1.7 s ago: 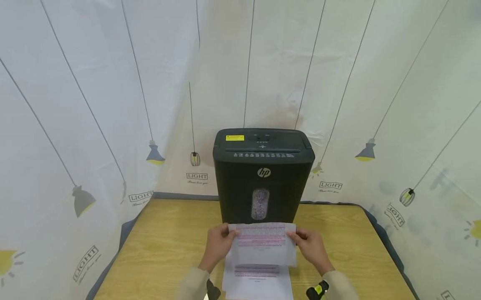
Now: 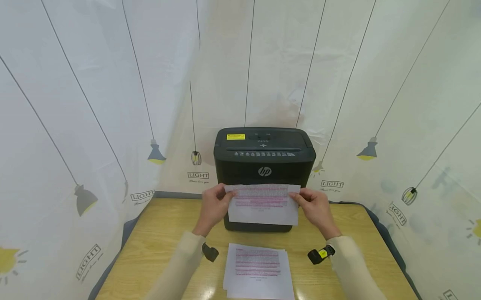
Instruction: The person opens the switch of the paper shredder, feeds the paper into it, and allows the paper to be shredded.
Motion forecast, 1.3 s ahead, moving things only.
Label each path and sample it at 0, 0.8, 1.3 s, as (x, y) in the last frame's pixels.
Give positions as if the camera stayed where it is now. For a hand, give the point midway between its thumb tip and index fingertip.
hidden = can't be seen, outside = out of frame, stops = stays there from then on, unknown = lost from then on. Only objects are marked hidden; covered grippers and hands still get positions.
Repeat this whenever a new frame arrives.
pink-highlighted paper sheet: (262, 204) (263, 182) (263, 165)
left hand: (236, 192) (235, 169) (234, 153)
right hand: (288, 193) (290, 172) (292, 155)

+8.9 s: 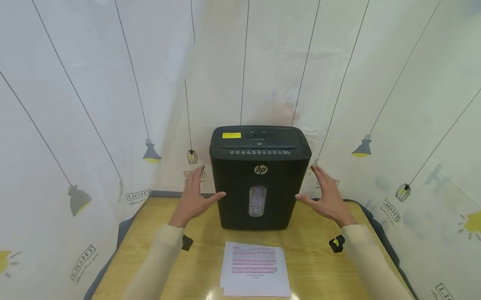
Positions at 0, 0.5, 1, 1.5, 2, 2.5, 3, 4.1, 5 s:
pink-highlighted paper sheet: (255, 269) (255, 269) (255, 269) (255, 269) (255, 269) (255, 270) (255, 270) (253, 268) (256, 259)
left hand: (215, 178) (221, 204) (231, 224) (239, 243) (244, 261) (246, 269) (245, 267) (245, 272) (237, 253)
right hand: (303, 179) (296, 200) (287, 216) (275, 236) (268, 259) (268, 267) (269, 270) (272, 271) (277, 256)

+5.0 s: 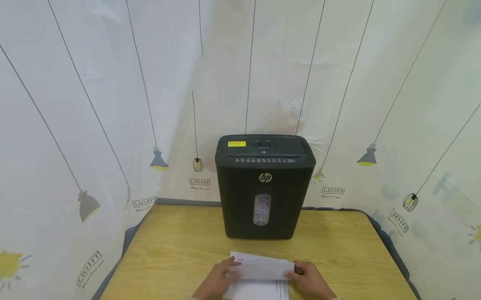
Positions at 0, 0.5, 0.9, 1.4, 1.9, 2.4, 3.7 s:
pink-highlighted paper sheet: (261, 268) (258, 261) (258, 254) (259, 242) (261, 228) (263, 214) (265, 175)
left hand: (242, 262) (234, 255) (237, 239) (237, 228) (238, 217) (236, 205) (235, 169)
right hand: (283, 265) (284, 252) (282, 238) (284, 227) (287, 217) (289, 204) (295, 167)

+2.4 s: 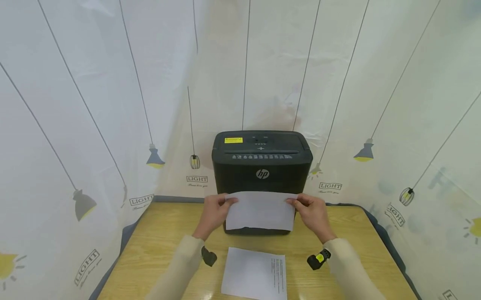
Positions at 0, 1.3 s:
pink-highlighted paper sheet: (260, 211) (262, 172)
left hand: (233, 202) (232, 167)
right hand: (287, 201) (292, 163)

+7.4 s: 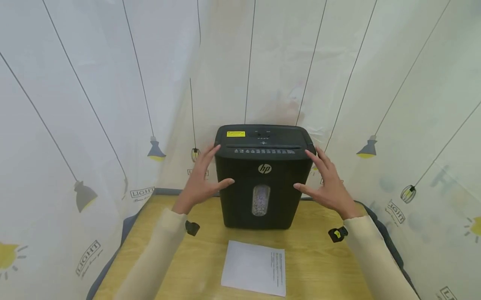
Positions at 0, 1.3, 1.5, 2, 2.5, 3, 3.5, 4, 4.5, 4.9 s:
white paper sheet with black text: (254, 268) (254, 268) (254, 268) (254, 268) (254, 268) (256, 265) (256, 266) (257, 265) (256, 265) (255, 258)

